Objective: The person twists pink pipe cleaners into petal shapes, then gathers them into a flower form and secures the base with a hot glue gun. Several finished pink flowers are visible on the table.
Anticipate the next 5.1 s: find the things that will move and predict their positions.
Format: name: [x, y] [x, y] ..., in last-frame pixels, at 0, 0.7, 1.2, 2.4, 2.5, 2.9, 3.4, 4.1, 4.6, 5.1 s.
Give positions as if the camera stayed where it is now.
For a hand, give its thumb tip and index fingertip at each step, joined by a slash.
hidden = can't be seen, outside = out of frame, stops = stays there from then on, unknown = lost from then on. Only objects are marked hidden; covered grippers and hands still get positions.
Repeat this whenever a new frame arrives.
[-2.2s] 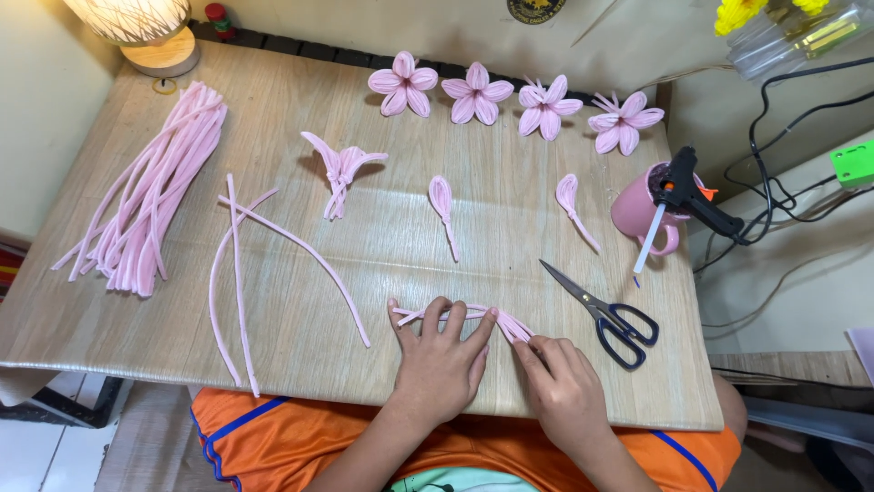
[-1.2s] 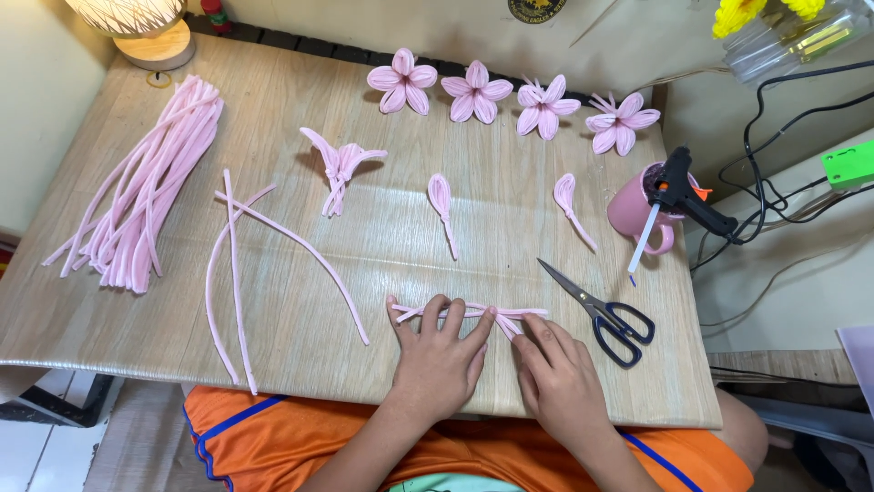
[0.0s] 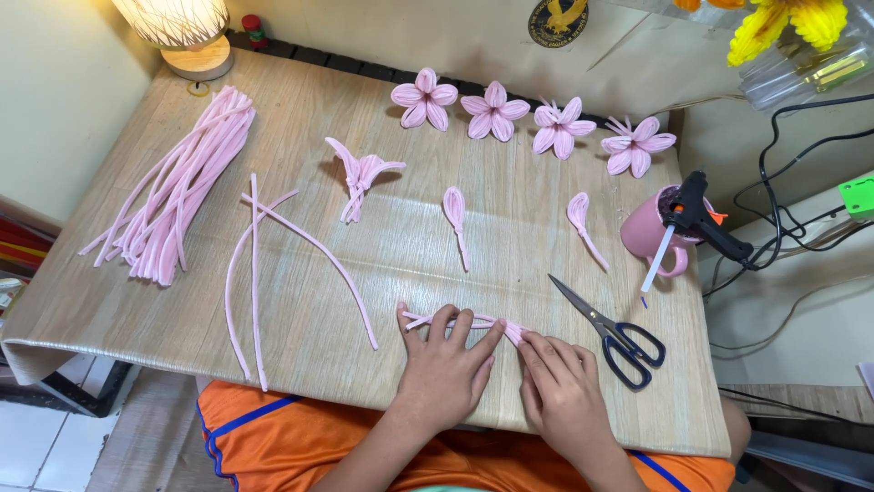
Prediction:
right hand: [529, 372]/[519, 341] [545, 361]/[535, 333] [540, 361]/[534, 352] [546, 343]/[534, 329] [547, 339]/[532, 330] [523, 355]/[528, 339] [531, 341]/[525, 327] [534, 340]/[535, 328] [539, 322]/[542, 320] [534, 328]/[535, 324]

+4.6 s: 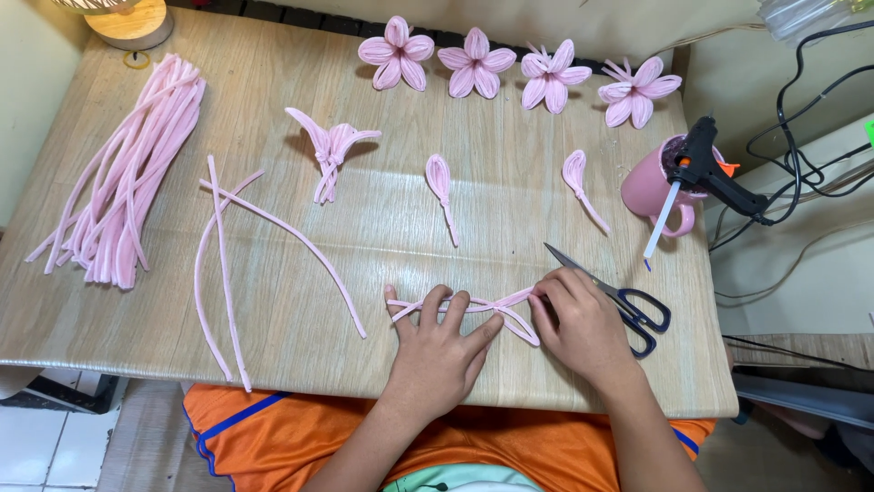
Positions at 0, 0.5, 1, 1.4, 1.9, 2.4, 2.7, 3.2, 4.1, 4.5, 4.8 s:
pink pipe cleaner petal: [496, 305] [503, 307] [507, 306] [509, 302] [474, 307] [492, 303] [481, 304] [484, 308] [484, 299] [493, 307] [494, 306]
left hand: [486, 346]/[498, 321] [486, 343]/[502, 314] [487, 350]/[507, 314] [491, 344]/[508, 308] [508, 360]/[503, 308] [449, 336]/[446, 305] [468, 345]/[463, 311] [490, 347]/[478, 302] [507, 359]/[483, 299] [516, 369]/[485, 300] [514, 366]/[484, 299]
right hand: [534, 299]/[537, 296] [529, 306]/[531, 301] [528, 309]/[526, 301] [526, 315]/[519, 279] [502, 332]/[495, 280] [491, 336]/[510, 275] [473, 343]/[498, 279] [487, 344]/[490, 283] [481, 345]/[486, 285] [501, 331]/[496, 298] [503, 324]/[498, 299]

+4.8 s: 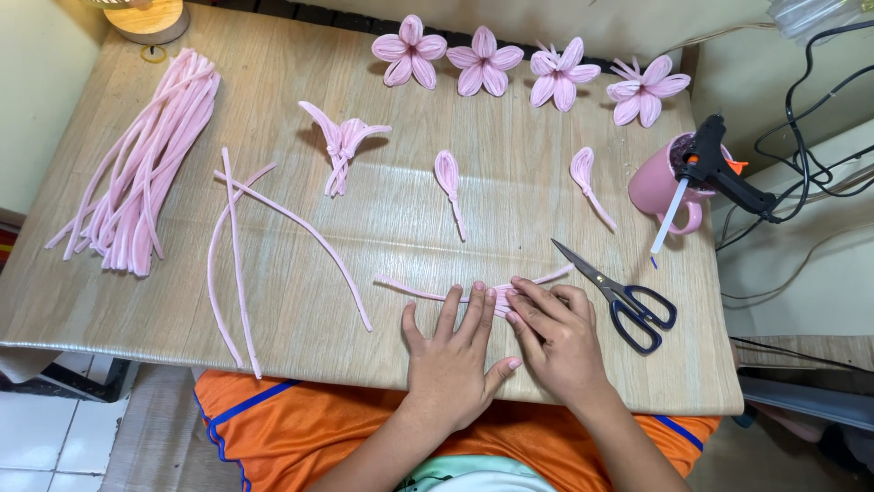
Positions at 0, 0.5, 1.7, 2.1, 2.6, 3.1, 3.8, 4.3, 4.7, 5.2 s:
pink pipe cleaner petal: [501, 299] [503, 303] [502, 304] [500, 305] [515, 307] [513, 307] [514, 310] [507, 326] [508, 322] [520, 359]
left hand: [520, 359]/[491, 292] [519, 359]/[492, 293] [480, 332]/[478, 303] [479, 320]/[483, 312] [502, 317]/[506, 310] [502, 321]/[504, 312] [501, 321]/[510, 311] [516, 322]/[513, 341] [512, 327]/[521, 336] [500, 355]/[518, 369]
right hand: [510, 317]/[506, 292] [522, 322]/[515, 306] [525, 329]/[518, 314] [525, 328]/[516, 315] [520, 337]/[516, 316] [523, 327]/[518, 320] [529, 318]/[527, 307] [531, 324]/[547, 352] [540, 318]/[528, 319] [536, 338]/[535, 351]

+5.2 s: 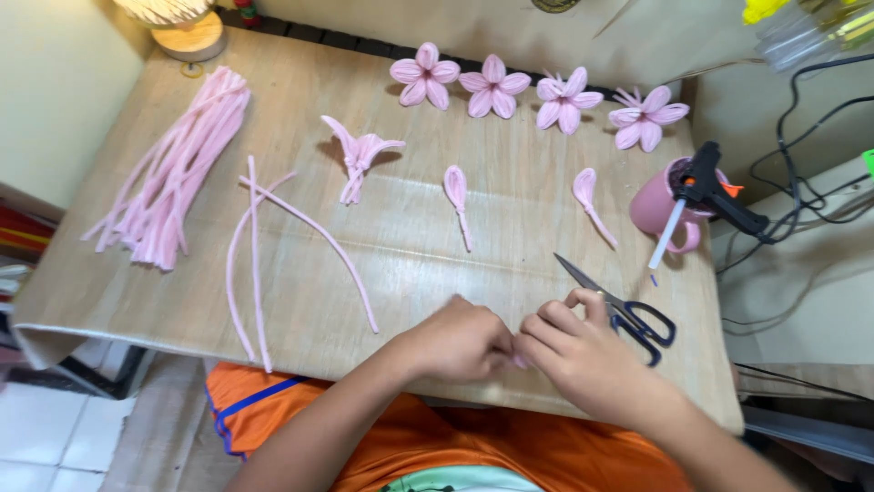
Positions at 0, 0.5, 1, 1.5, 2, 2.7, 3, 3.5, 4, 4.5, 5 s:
pink pipe cleaner petal: [519, 359] [520, 315] [527, 314] [534, 313] [522, 304] [517, 311] [518, 301] [519, 335] [521, 294] [517, 309] [515, 319]
left hand: [500, 356]/[517, 371] [522, 323]/[527, 331] [517, 351]/[503, 371] [538, 320]/[551, 320] [521, 318]/[529, 322] [512, 320]/[506, 342] [489, 304]/[499, 295] [520, 342]/[526, 354] [491, 297]/[500, 300] [501, 312]/[505, 308] [505, 330]/[504, 341]
right hand: [534, 338]/[533, 351] [531, 326]/[526, 324] [543, 338]/[547, 347] [547, 315]/[545, 311] [525, 303]/[522, 309] [516, 317]/[515, 322] [508, 310]/[505, 305] [523, 336]/[519, 329] [517, 303]/[516, 305] [512, 314]/[502, 311] [513, 322]/[505, 321]

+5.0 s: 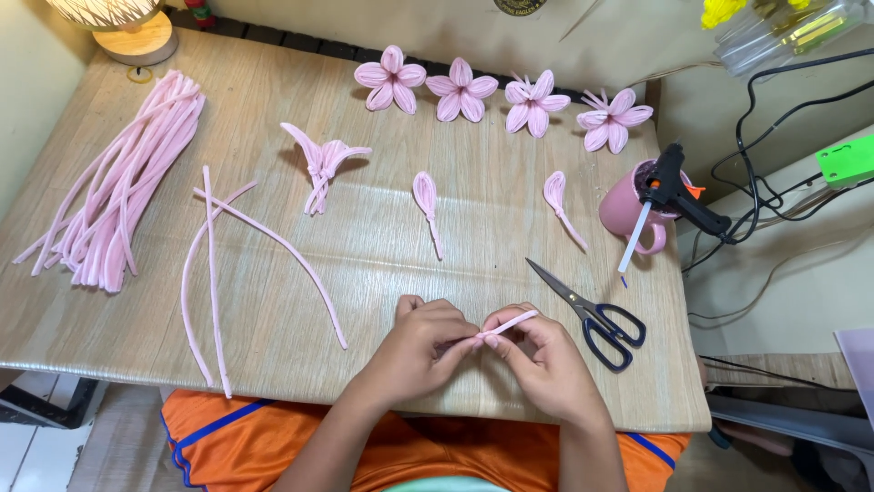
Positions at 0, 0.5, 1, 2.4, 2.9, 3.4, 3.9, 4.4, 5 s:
pink pipe cleaner petal: [490, 332] [481, 321] [445, 287] [442, 274] [438, 277] [444, 270] [437, 275] [510, 211] [562, 185]
left hand: [480, 343]/[480, 355] [456, 308]/[463, 308] [454, 301]/[472, 311] [434, 286]/[445, 314] [429, 280]/[440, 306] [438, 281]/[450, 309] [432, 280]/[446, 303] [454, 297]/[464, 285] [463, 304]/[473, 305]
right hand: [488, 336]/[480, 335] [474, 321]/[478, 320] [452, 333]/[458, 332] [495, 247]/[479, 271] [445, 284]/[434, 259] [441, 261]/[439, 277] [445, 268]/[436, 259] [521, 200]/[516, 198] [470, 211]/[473, 196]

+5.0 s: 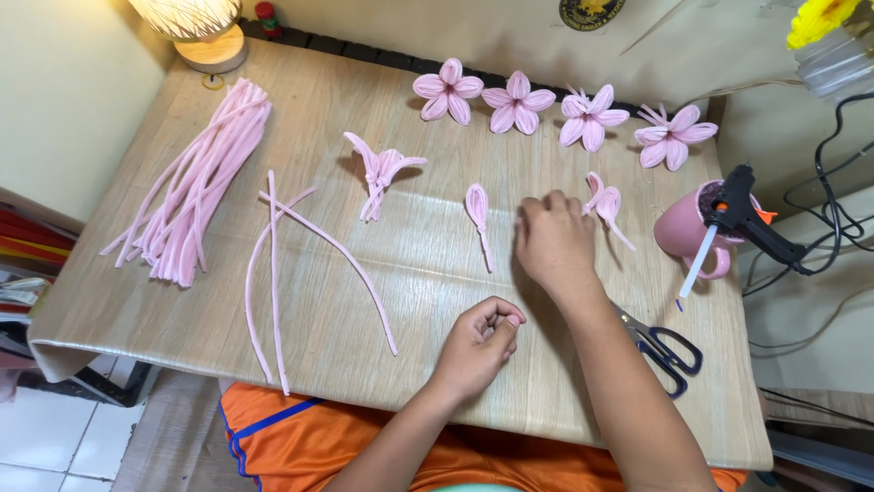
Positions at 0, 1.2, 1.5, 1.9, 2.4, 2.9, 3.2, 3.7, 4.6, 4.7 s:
bunch of pink petals: [378, 175] [380, 163] [398, 189] [447, 230] [510, 255] [516, 254] [521, 262] [528, 271] [514, 270] [511, 267]
black hot glue gun: [739, 213] [735, 209] [736, 215] [812, 210] [739, 317] [659, 330] [651, 331] [641, 336] [655, 344] [642, 348]
left hand: [514, 319]/[525, 321] [400, 174]/[398, 171] [425, 211]/[415, 201] [469, 258]/[464, 229] [493, 279]/[513, 276] [518, 287]/[523, 272] [527, 298]/[524, 282] [538, 303]/[546, 295] [524, 295]/[530, 283] [520, 291]/[528, 285]
right hand: [522, 225]/[525, 210] [711, 249]/[744, 205] [725, 253]/[756, 215] [778, 242]/[822, 207] [720, 341]/[693, 299] [654, 351]/[634, 325] [645, 353]/[627, 326] [635, 360]/[616, 328] [633, 359]/[642, 317] [626, 363]/[628, 324]

